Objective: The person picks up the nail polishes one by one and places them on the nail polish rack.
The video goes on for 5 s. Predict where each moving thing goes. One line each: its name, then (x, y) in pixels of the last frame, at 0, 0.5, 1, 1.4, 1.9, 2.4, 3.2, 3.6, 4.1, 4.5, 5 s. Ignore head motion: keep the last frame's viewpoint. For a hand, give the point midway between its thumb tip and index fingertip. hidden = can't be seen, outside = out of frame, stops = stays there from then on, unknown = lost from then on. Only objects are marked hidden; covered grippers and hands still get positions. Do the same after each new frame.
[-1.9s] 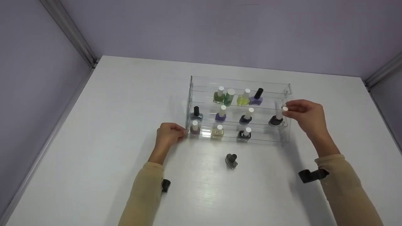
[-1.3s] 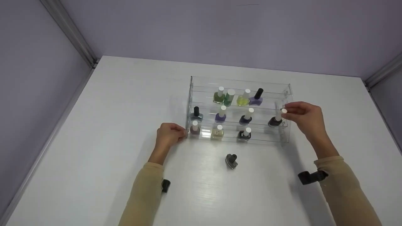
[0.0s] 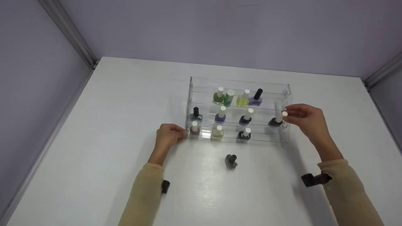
right hand: (283, 113) (286, 111) (287, 110) (281, 114) (267, 125) (252, 139) (237, 151) (233, 153) stops

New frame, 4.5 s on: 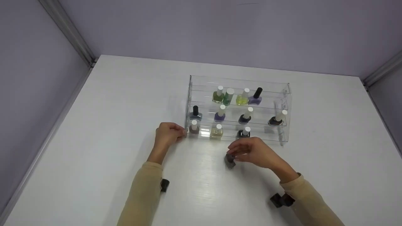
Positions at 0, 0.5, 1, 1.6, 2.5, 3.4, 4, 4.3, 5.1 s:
gray nail polish bottle with black cap: (231, 159) (230, 161) (229, 162) (229, 160) (234, 158) (255, 144) (269, 135) (275, 131) (278, 131)
right hand: (232, 153) (232, 154) (232, 153) (232, 153) (236, 150) (259, 135) (273, 126) (280, 123) (282, 123)

